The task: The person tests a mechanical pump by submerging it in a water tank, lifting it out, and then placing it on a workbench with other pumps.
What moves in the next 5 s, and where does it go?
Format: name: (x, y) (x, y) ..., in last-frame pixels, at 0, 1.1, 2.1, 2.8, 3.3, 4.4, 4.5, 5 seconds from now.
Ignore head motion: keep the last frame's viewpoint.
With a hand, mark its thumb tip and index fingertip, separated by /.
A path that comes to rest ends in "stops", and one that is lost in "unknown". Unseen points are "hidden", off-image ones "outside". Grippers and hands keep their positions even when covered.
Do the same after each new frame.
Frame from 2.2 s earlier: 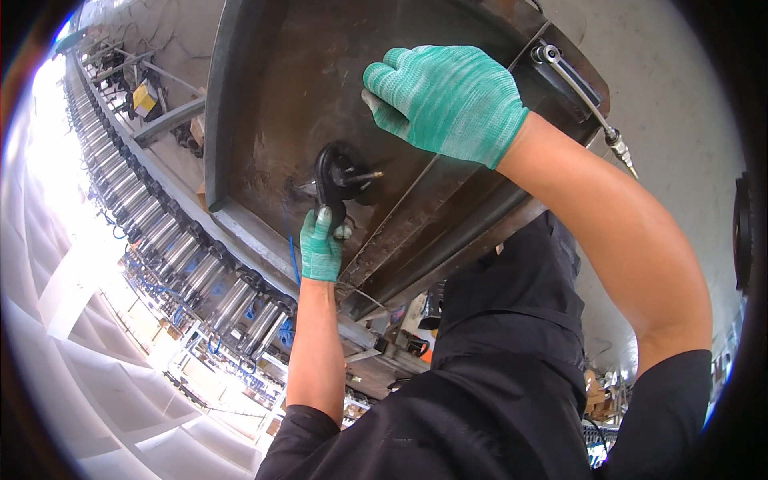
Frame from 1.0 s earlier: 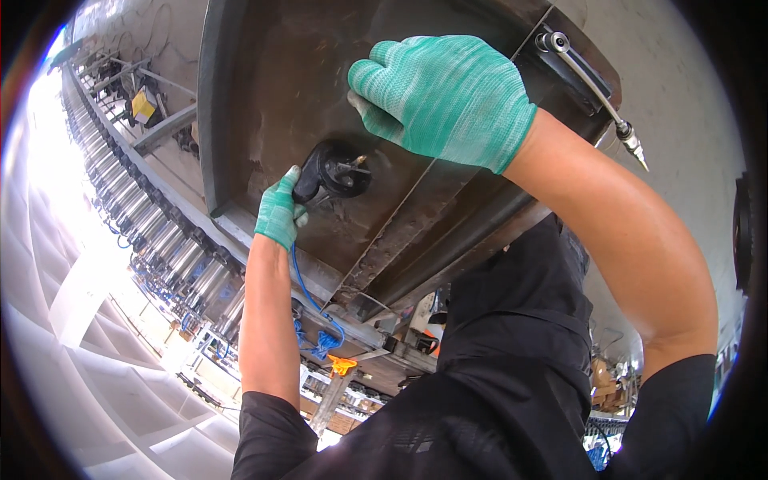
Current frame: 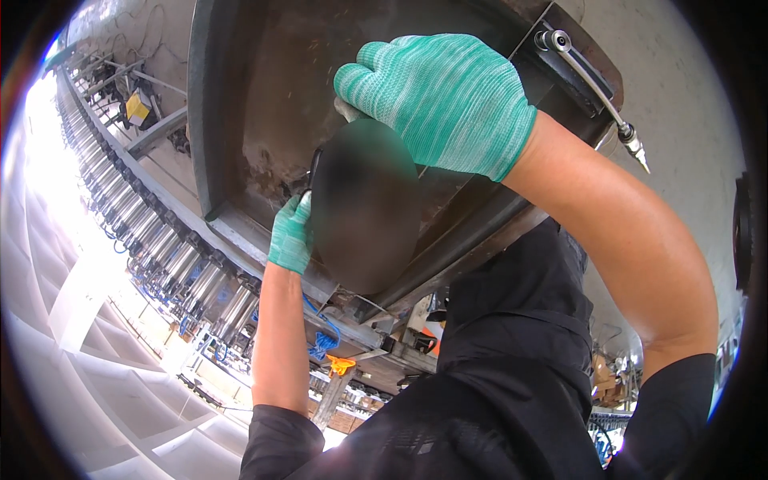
steel pump with blue cable: hidden (335, 187) (291, 246) (370, 295) (403, 249) (398, 256) stops
thin metal T-handle wrench: hidden hidden hidden (331, 371) hidden (355, 326) (358, 323) (357, 319)
left hand: (311, 191)/(317, 196) (326, 211)/(329, 208) (262, 303)/(278, 293) (369, 326)/(378, 310) (355, 321)/(335, 312) (373, 300)/(359, 283) (357, 290)/(366, 281) (356, 289)/(355, 276)
right hand: (366, 111)/(375, 87) (368, 103)/(380, 86) (335, 213)/(326, 181) (419, 269)/(409, 255) (440, 238)/(433, 202) (374, 259)/(382, 245) stops

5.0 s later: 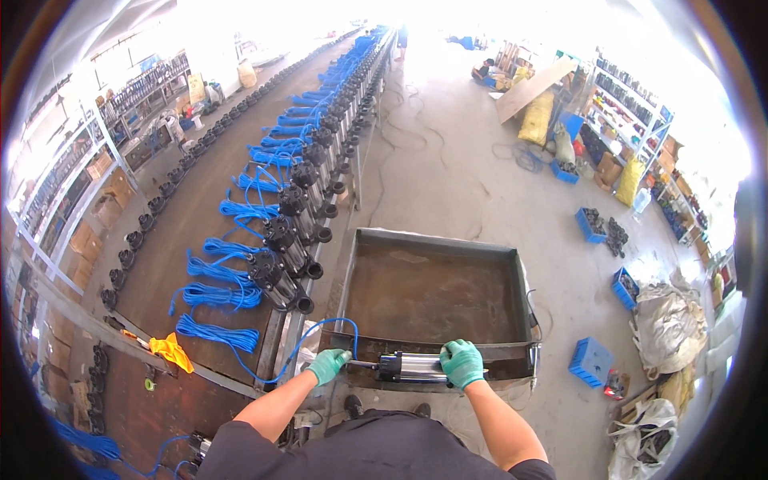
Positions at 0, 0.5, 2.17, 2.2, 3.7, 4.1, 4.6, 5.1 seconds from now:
thin metal T-handle wrench: (359, 364) (358, 366) (334, 339) stops
metal socket tool: hidden hidden hidden hidden (484, 363) (483, 366) (477, 370) (470, 373)
left hand: (353, 356)/(350, 353) (351, 368)/(347, 362) (345, 347)/(341, 338) (345, 346)/(340, 336) (402, 372)/(382, 347) (404, 373)/(385, 349) (404, 372)/(387, 349) (400, 374)/(379, 353)
right hand: (445, 349)/(449, 350) (447, 350)/(449, 352) (482, 334)/(484, 334) (486, 337)/(492, 335) (480, 376)/(476, 360) (475, 373)/(482, 363) (483, 358)/(476, 363) (473, 376)/(480, 373)

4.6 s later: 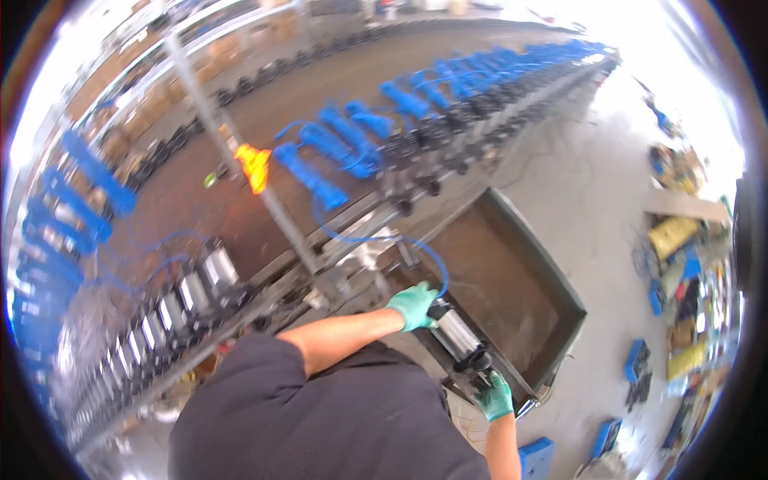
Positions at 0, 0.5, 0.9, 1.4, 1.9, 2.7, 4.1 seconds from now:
steel pump with blue cable: (457, 335) (445, 333) (445, 332) (443, 328) (436, 327) (494, 362) (479, 350)
metal socket tool: (479, 375) (473, 373) (475, 373) (474, 370) (473, 370) (522, 404) (522, 404)
left hand: (433, 324)/(437, 295) (429, 323)/(428, 293) (425, 324)/(428, 291) (422, 318)/(424, 283) (416, 268)/(404, 280) (459, 278)/(478, 289) (470, 278)/(486, 301)
right hand: (494, 370)/(485, 369) (472, 377)/(478, 380) (479, 373)/(473, 379) (480, 371)/(481, 357) (477, 374)/(481, 364) (506, 397)/(509, 399) (481, 372)/(486, 371)

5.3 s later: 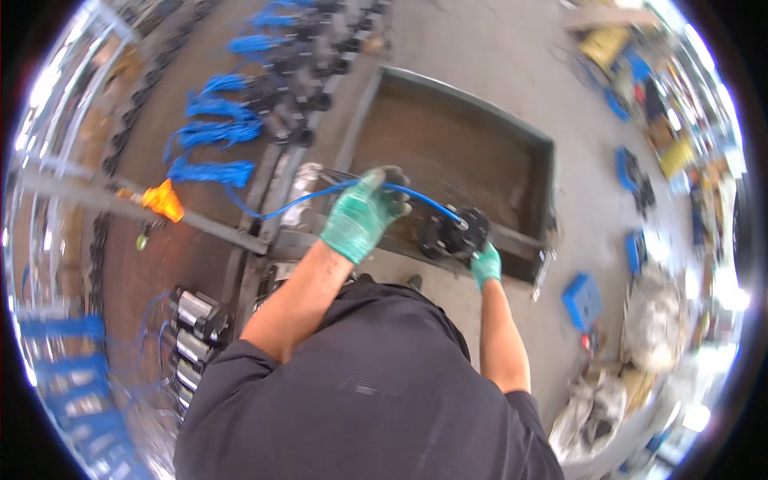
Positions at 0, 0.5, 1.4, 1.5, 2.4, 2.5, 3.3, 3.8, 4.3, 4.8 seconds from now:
steel pump with blue cable: (456, 234) (424, 220) (255, 195) (239, 196) (228, 202) stops
steel pump with blue cable: (280, 114) (280, 114) (280, 114) (280, 114) (280, 114) (288, 105) (413, 234) (420, 230) (406, 223) (401, 222)
left hand: (375, 172)/(394, 171) (243, 176)/(252, 169) (134, 167)/(141, 164) (132, 174)/(140, 171) (259, 63)/(274, 67) (261, 71)/(279, 82) (348, 182)/(358, 196) (360, 198)/(363, 207) (378, 223)/(358, 202) (379, 229)/(362, 209)
right hand: (473, 247)/(474, 237) (471, 248)/(469, 225) (274, 193)/(283, 188) (251, 189)/(262, 186) (423, 239)/(418, 243) (437, 257)/(431, 260) (471, 253)/(470, 240) (462, 231)/(469, 221) (522, 279)/(528, 284) (529, 275)/(528, 271)

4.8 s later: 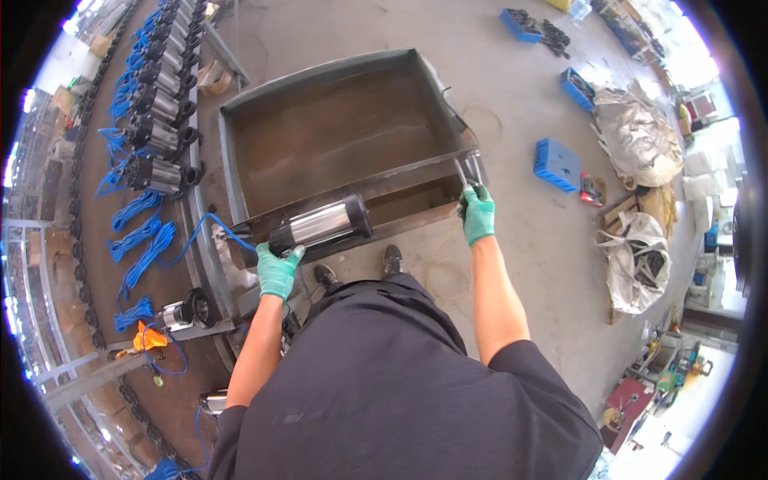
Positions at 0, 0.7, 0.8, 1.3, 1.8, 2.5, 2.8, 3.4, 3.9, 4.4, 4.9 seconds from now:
steel pump with blue cable: (320, 224) (322, 225) (321, 225) (324, 225) (325, 224) (335, 220) (339, 217) stops
metal socket tool: (462, 178) (383, 212) (382, 212) (385, 211) (385, 210) (391, 206) (399, 205) (400, 202) (395, 202) (401, 201) (400, 199)
left hand: (301, 248)/(277, 242) (304, 248)/(280, 240) (305, 248)/(281, 241) (305, 249)/(281, 240) (307, 247)/(282, 239) (311, 245)/(281, 240) (317, 242)/(287, 239) stops
right hand: (467, 185)/(465, 181) (391, 204)/(387, 206) (391, 201)/(391, 208) (395, 199)/(391, 209) (399, 185)/(387, 200) (399, 189)/(395, 197) (402, 193)/(402, 204) (402, 195)/(401, 198) (405, 213)/(395, 195) (406, 211)/(400, 194) (402, 191)/(401, 198)

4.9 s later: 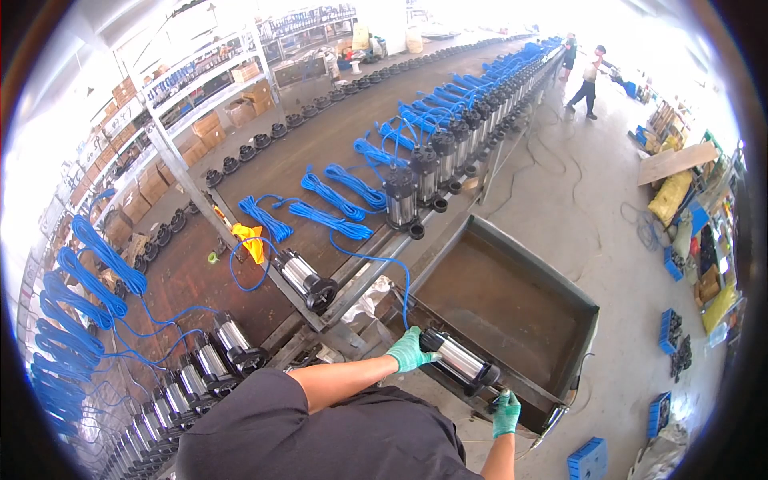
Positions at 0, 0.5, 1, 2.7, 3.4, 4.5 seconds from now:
steel pump with blue cable: (460, 360) (447, 351) (442, 351) (444, 352) (458, 360) (459, 362)
metal air nozzle with hose: (552, 424) (552, 424) (557, 416) (505, 431) (552, 421) (543, 411)
left hand: (439, 359)/(422, 333) (424, 345)/(416, 325) (422, 345)/(414, 325) (424, 347)/(417, 328) (424, 340)/(417, 325) (393, 297)/(389, 293)
right hand: (504, 388)/(497, 391) (507, 383)/(505, 385) (552, 409)/(562, 418) (515, 402)/(516, 399) (562, 401)/(569, 403) (499, 354)/(501, 354)

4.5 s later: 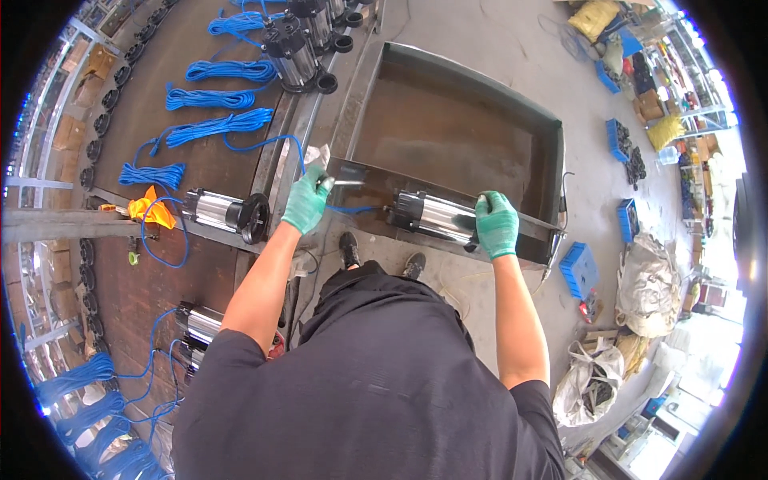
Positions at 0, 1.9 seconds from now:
thin metal T-handle wrench: (342, 182) (367, 200)
left hand: (331, 177)/(325, 174) (360, 204)/(364, 187)

